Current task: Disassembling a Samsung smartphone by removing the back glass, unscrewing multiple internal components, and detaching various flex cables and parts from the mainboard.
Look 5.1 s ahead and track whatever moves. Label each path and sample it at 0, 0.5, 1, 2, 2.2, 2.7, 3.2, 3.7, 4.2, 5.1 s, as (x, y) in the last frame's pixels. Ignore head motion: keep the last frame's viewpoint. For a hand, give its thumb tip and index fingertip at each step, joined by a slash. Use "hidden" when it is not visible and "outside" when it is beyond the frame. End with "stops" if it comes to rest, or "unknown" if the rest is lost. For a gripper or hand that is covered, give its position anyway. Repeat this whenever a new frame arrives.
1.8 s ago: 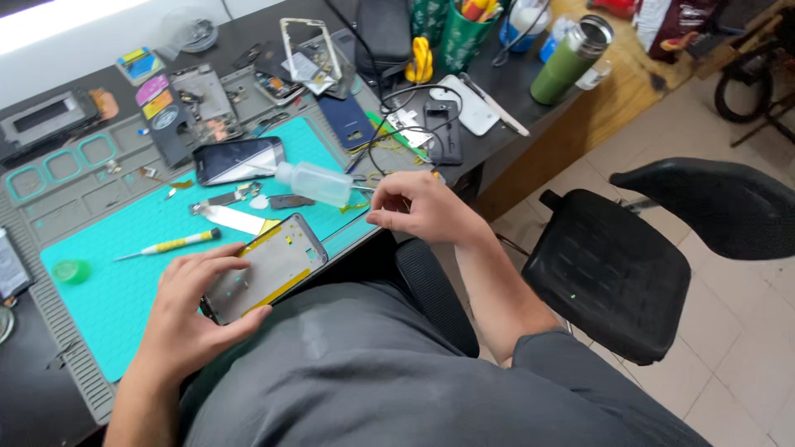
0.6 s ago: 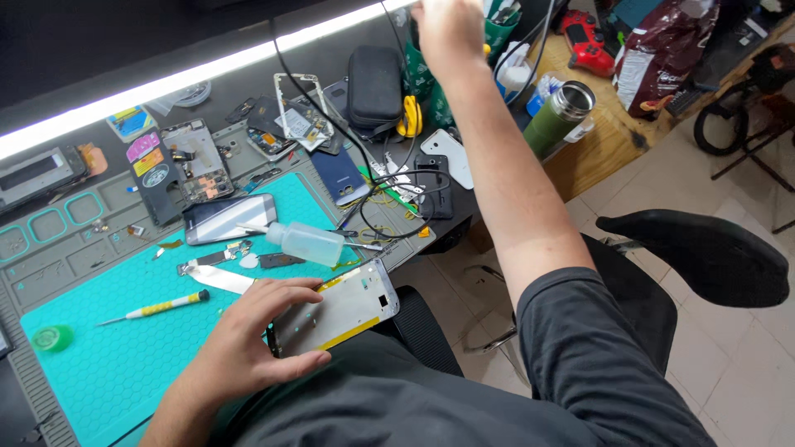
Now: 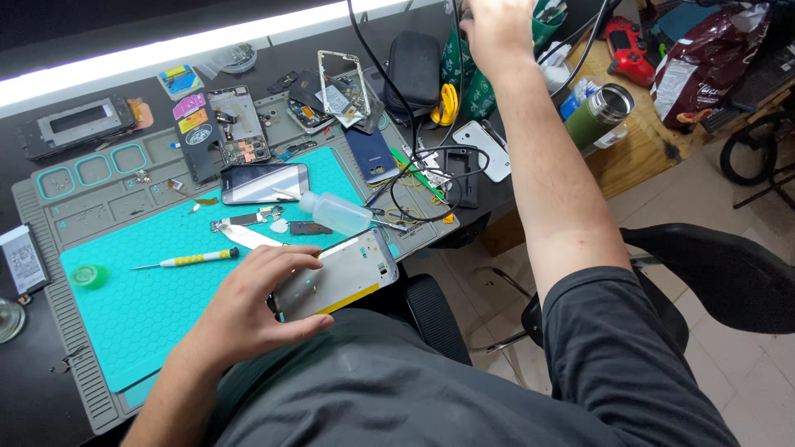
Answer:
grey phone frame with yellow tape: (335, 277) (284, 286) (243, 303) (204, 324) (221, 316) (226, 312) (226, 314) (219, 314) (207, 288) (211, 288)
dark toothbrush: hidden hidden (438, 209) (213, 296) (227, 302) (238, 308) (227, 291) (225, 302) (213, 328) (194, 330)
left hand: (329, 320)/(321, 270) (284, 322)/(266, 279) (249, 343)/(228, 294) (146, 331)/(144, 323) (211, 357)/(163, 313) (216, 356)/(172, 316) (215, 356)/(174, 316) (214, 353)/(170, 316) (229, 340)/(157, 328) (232, 339)/(161, 329)

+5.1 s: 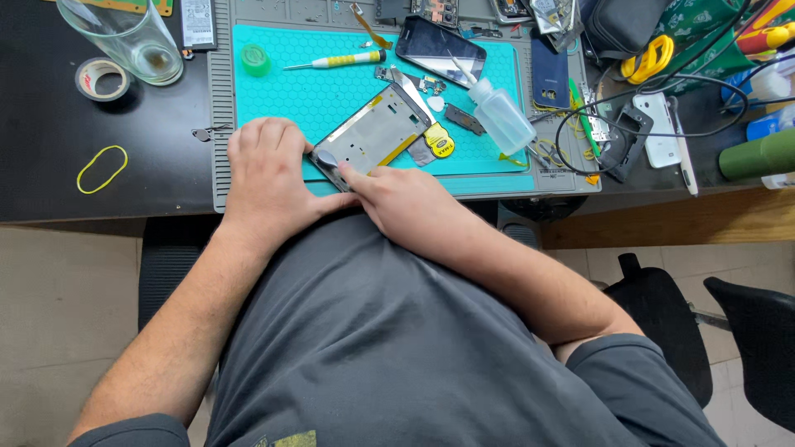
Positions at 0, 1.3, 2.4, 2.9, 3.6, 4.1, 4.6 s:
grey phone frame with yellow tape: (370, 137) (389, 149) (382, 158) (382, 155) (381, 153) (378, 145) (378, 138)
dark toothbrush: (339, 169) (429, 167) (378, 159) (359, 181) (371, 189) (371, 200) (357, 174)
left hand: (359, 196)/(304, 154) (348, 195)/(320, 140) (351, 202)/(321, 146) (351, 201)/(318, 146) stops
right hand: (365, 197)/(350, 179) (384, 195)/(359, 160) (392, 176)/(364, 145) (377, 194)/(346, 169) (386, 203)/(362, 182) (386, 211)/(367, 195) (373, 197)/(351, 171)

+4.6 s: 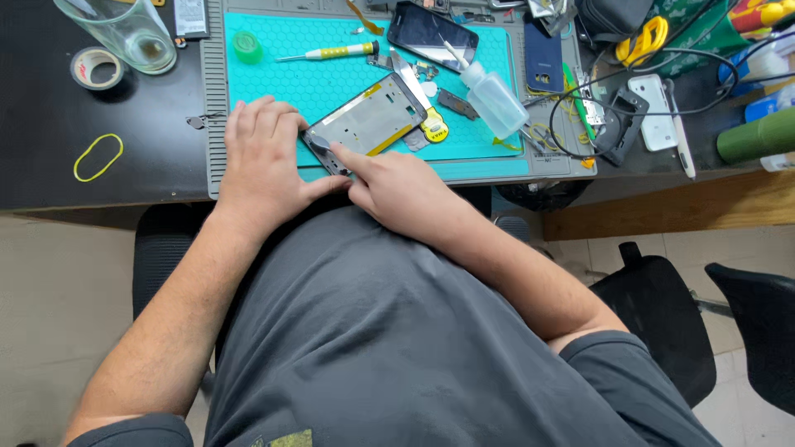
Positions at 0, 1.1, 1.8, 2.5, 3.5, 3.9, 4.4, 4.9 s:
grey phone frame with yellow tape: (364, 124) (340, 141) (360, 142) (364, 141) (357, 144) (358, 141) stops
dark toothbrush: (330, 148) (427, 78) stops
translucent squeeze bottle: (494, 101) (494, 83) (496, 108) (449, 117) (383, 159) (399, 165) (433, 151) (471, 126)
left hand: (351, 186)/(301, 135) (311, 178)/(284, 116) (330, 188)/(303, 128) (335, 191)/(306, 129) (333, 196)/(303, 134) (331, 189)/(304, 129) (329, 188)/(298, 126) (327, 189)/(296, 125)
right hand: (360, 183)/(338, 159) (478, 107)/(506, 56) (483, 107)/(515, 86) (436, 119)/(463, 90) (380, 162)/(397, 136) (384, 169)/(402, 139) (420, 153)/(437, 128) (462, 124)/(481, 105)

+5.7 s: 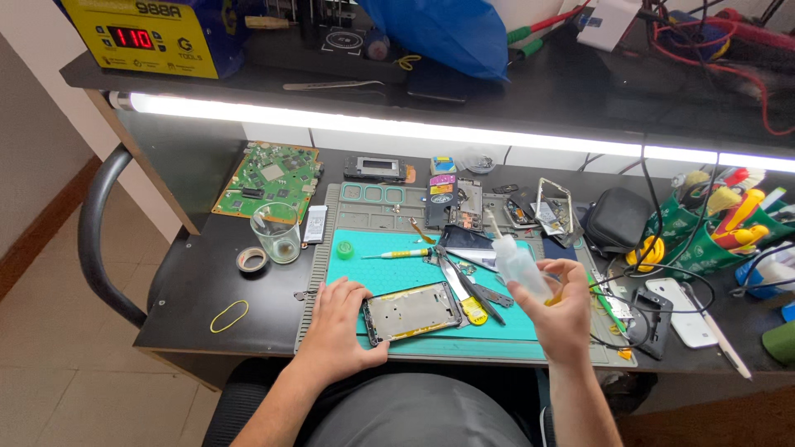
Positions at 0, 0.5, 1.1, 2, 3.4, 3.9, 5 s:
dark toothbrush: (470, 284) (470, 284) (470, 284) (471, 276) (398, 300) (393, 295) (386, 327)
translucent squeeze bottle: (522, 271) (533, 292) (545, 296) stops
right hand: (513, 285)/(544, 268) (513, 301)/(547, 282) (523, 299)/(570, 270) (486, 302)/(485, 289) (440, 328)/(413, 306) (425, 322)/(405, 306) (418, 343)/(405, 334)

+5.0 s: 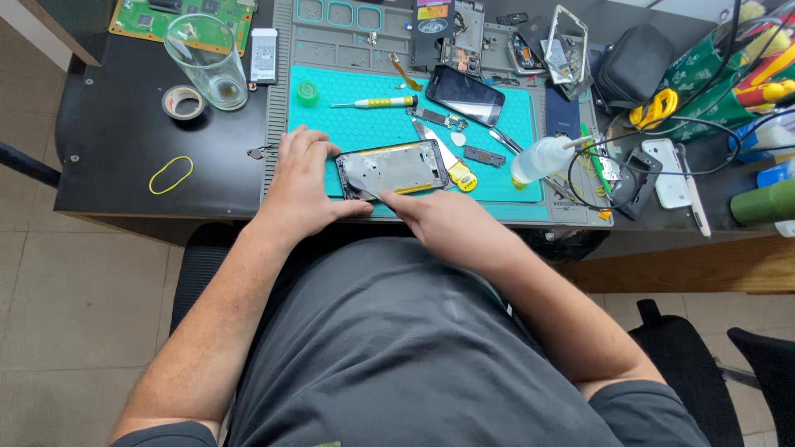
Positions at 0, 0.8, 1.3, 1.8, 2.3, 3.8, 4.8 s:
dark toothbrush: (374, 194) (359, 170) (364, 197) (358, 172) (370, 196) (416, 187) (438, 194)
right hand: (402, 207)/(386, 196) (389, 206)/(368, 185) (395, 223)/(374, 203) (387, 202)/(367, 180) (399, 213)/(382, 204) (437, 197)/(413, 193) (467, 209)/(441, 196)

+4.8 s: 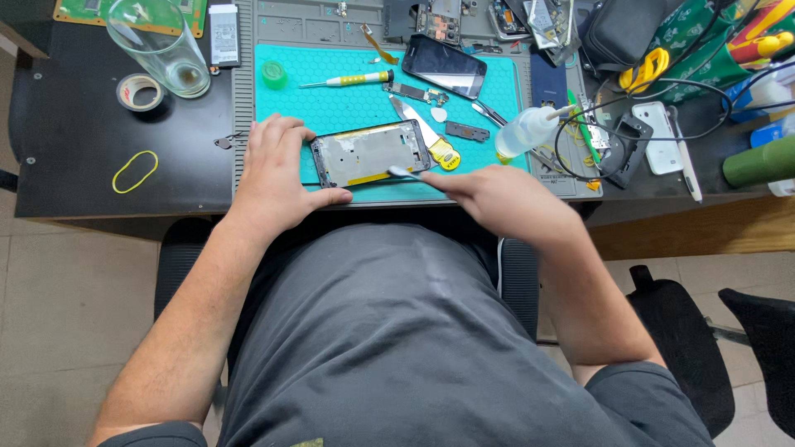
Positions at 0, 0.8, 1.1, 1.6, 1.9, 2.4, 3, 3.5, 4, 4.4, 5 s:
dark toothbrush: (419, 178) (446, 180) (436, 165) (433, 161) (414, 123) (411, 120) (425, 143) (429, 133) (416, 123) (415, 122) (418, 131)
left hand: (350, 201)/(312, 140) (347, 197)/(310, 142) (360, 200)/(310, 155) (363, 200)/(338, 136) (361, 195)/(347, 139) stops
right hand: (450, 192)/(423, 180) (470, 199)/(450, 183) (457, 194)/(439, 168) (458, 191)/(439, 165) (437, 160)/(420, 132) (432, 151)/(414, 124) (446, 166)/(429, 146) (448, 158)/(430, 135) (436, 153)/(419, 127) (435, 155)/(420, 128) (438, 160)/(423, 133)

